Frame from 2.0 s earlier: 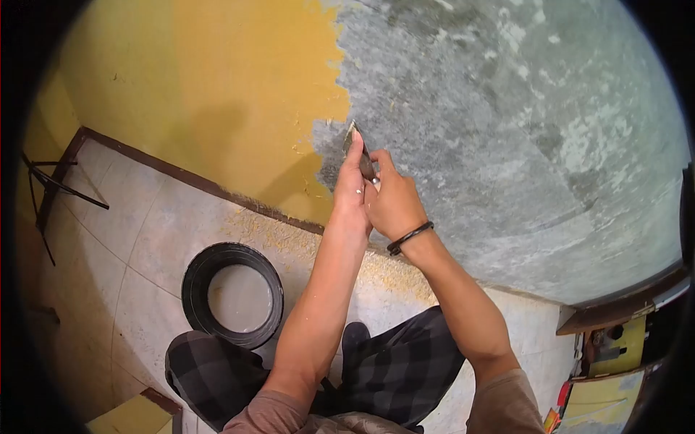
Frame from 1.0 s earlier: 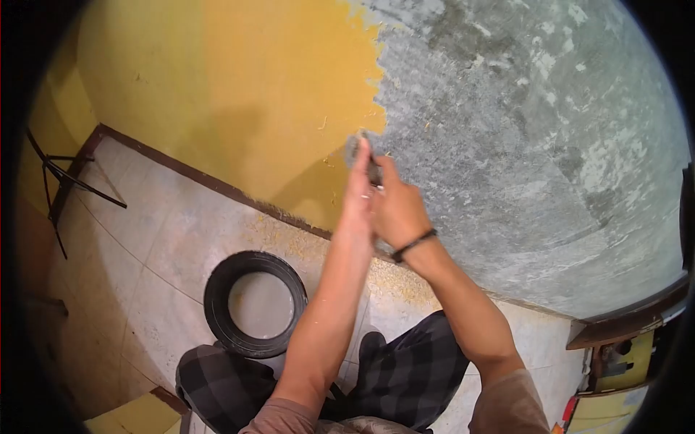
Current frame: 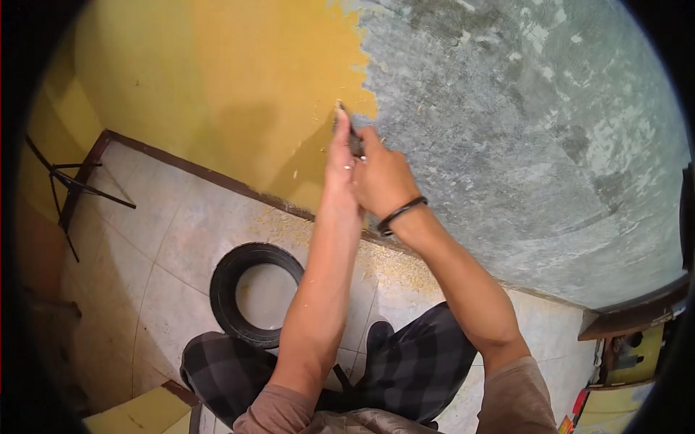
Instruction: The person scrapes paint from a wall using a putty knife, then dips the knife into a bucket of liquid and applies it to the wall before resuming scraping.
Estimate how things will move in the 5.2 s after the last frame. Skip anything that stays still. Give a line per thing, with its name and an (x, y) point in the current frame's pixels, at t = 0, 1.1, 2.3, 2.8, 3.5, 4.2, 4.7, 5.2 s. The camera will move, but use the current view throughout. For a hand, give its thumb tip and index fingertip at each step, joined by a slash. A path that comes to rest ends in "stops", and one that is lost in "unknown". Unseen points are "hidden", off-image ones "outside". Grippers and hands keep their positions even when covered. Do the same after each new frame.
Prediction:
putty knife with wooden handle: (357, 148) (397, 162) (391, 160) (396, 164) (350, 138) (364, 137) (378, 148) (385, 148)
left hand: (342, 114)/(369, 130) (380, 127)/(400, 139) (377, 119)/(399, 135) (378, 122)/(397, 141) (330, 98)/(359, 114) (345, 105)/(373, 115) (358, 109)/(382, 121) (370, 108)/(394, 124)
right hand: (355, 169)/(358, 145) (399, 175)/(403, 153) (387, 173)/(394, 147) (389, 173)/(397, 150) (352, 151)/(358, 131) (363, 149)/(371, 131) (377, 164)/(384, 143) (386, 162)/(392, 142)

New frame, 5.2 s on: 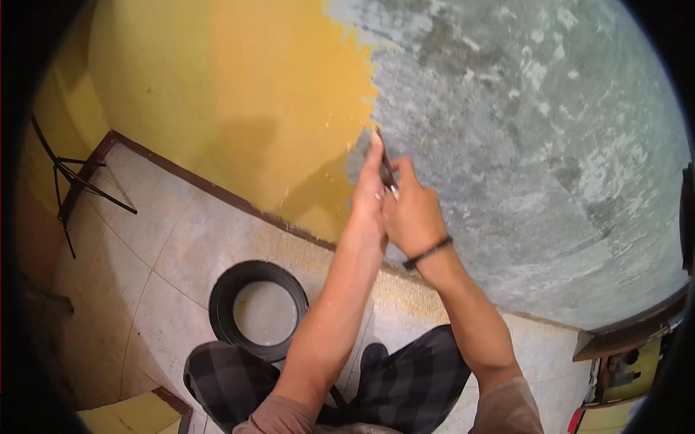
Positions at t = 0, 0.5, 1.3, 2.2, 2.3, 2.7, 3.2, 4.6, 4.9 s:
putty knife with wooden handle: (389, 178) (402, 178) (400, 178) (388, 189) (390, 193) (339, 231) (261, 311) hidden (269, 294)
left hand: (377, 139)/(398, 155) (386, 138)/(403, 154) (382, 134)/(400, 149) (365, 142)/(395, 169) (368, 145)/(396, 174) (317, 260)/(334, 269) (265, 312)/(261, 306) (219, 280)/(211, 273) (207, 294)/(203, 286)
right hand: (389, 192)/(395, 173) (392, 191)/(401, 172) (395, 189)/(402, 168) (387, 209)/(387, 181) (390, 204)/(389, 178) (351, 249)/(344, 224) (269, 317)/(274, 308) (303, 290)/(303, 280) (289, 302)/(285, 292)

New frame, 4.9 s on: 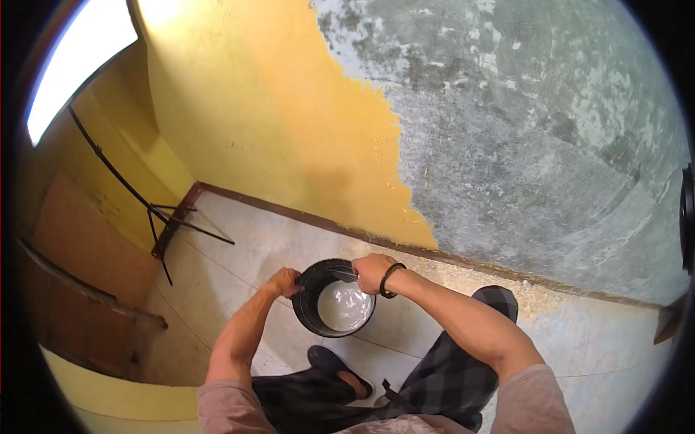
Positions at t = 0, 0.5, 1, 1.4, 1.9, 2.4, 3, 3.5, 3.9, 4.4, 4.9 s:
putty knife with wooden handle: (351, 276) (357, 249) (402, 200) (399, 190) (418, 165) (414, 161) (411, 160) (416, 158) (401, 159) (404, 156) (411, 162)
black plastic bucket: (335, 298) (295, 294) (274, 296) stops
left hand: (302, 290)/(299, 285) (265, 294)/(264, 291) (246, 300)/(244, 297) (254, 270)/(239, 266) (408, 176)/(415, 151) (411, 158)/(402, 139) (407, 153)/(398, 137) (410, 153)/(401, 138) (395, 153)/(385, 139) (397, 148)/(389, 139) (406, 153)/(398, 142)
right hand: (366, 279)/(363, 274) (371, 255)/(367, 243) (413, 210)/(408, 196) (404, 201)/(402, 191) (415, 177)/(416, 157) (416, 168)/(412, 146) (412, 169)/(411, 148) (416, 169)/(415, 153) unknown

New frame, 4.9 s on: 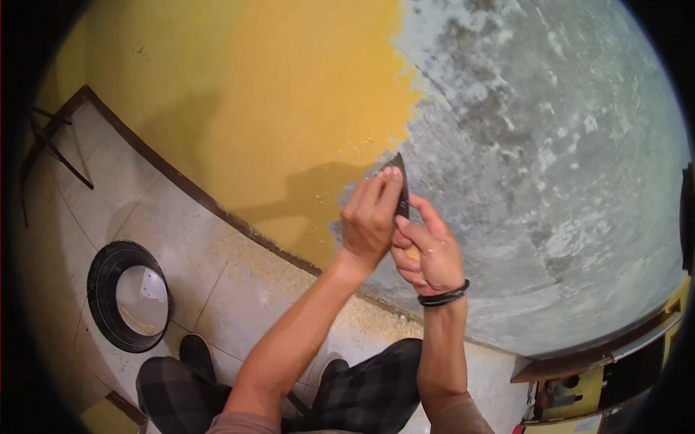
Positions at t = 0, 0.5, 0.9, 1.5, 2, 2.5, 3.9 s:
putty knife with wooden handle: (402, 207) (394, 197) (384, 193) (394, 198) (382, 189) (385, 193) (371, 173)
left hand: (398, 190)/(396, 171) (395, 186)/(391, 163) (381, 178)/(377, 158) (388, 183)/(385, 162) (381, 180)/(378, 162) (377, 173)/(379, 158) (366, 158)/(363, 139)
right hand: (404, 220)/(401, 197) (397, 209)/(391, 189) (387, 207)/(384, 187) (397, 211)/(390, 192) (386, 203)/(381, 189) (387, 203)/(380, 191) (376, 184)/(370, 167)

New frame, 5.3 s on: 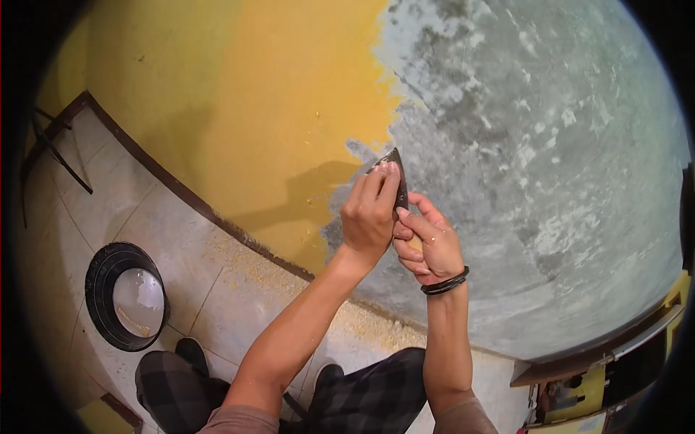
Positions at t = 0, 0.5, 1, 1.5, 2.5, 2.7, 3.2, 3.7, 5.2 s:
putty knife with wooden handle: (401, 201) (389, 191) (390, 195) (387, 187) (394, 193) (376, 175) (405, 194) (394, 186) (382, 174)
left hand: (395, 188)/(393, 164) (390, 177)/(384, 158) (385, 178)/(386, 165) (386, 173)/(376, 152) (390, 175)/(387, 157) (372, 160)/(372, 149) (397, 179)/(397, 161) (384, 167)/(384, 148) (381, 159)/(378, 144)
right hand: (405, 212)/(400, 197) (393, 196)/(389, 186) (393, 206)/(388, 195) (386, 194)/(382, 186) (396, 202)/(392, 195) (384, 185)/(379, 180) (408, 204)/(403, 197) (396, 193)/(393, 188) (389, 184)/(384, 178)

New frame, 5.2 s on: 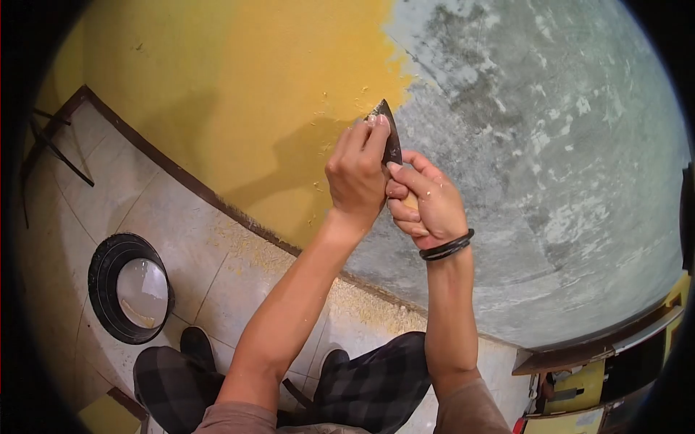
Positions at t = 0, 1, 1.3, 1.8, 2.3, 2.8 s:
putty knife with wooden handle: (393, 156) (400, 169) (399, 187) (396, 171) (397, 182) (388, 167)
left hand: (392, 140)/(389, 124) (392, 158)/(394, 139) (384, 162)/(398, 180) (386, 123)/(395, 149) (391, 139)/(398, 166) (383, 133)/(390, 160)
right hand: (401, 166)/(396, 160) (407, 183)/(405, 176) (410, 199)/(405, 171) (402, 183)/(399, 155) (405, 192)/(403, 172) (394, 176)/(392, 159)

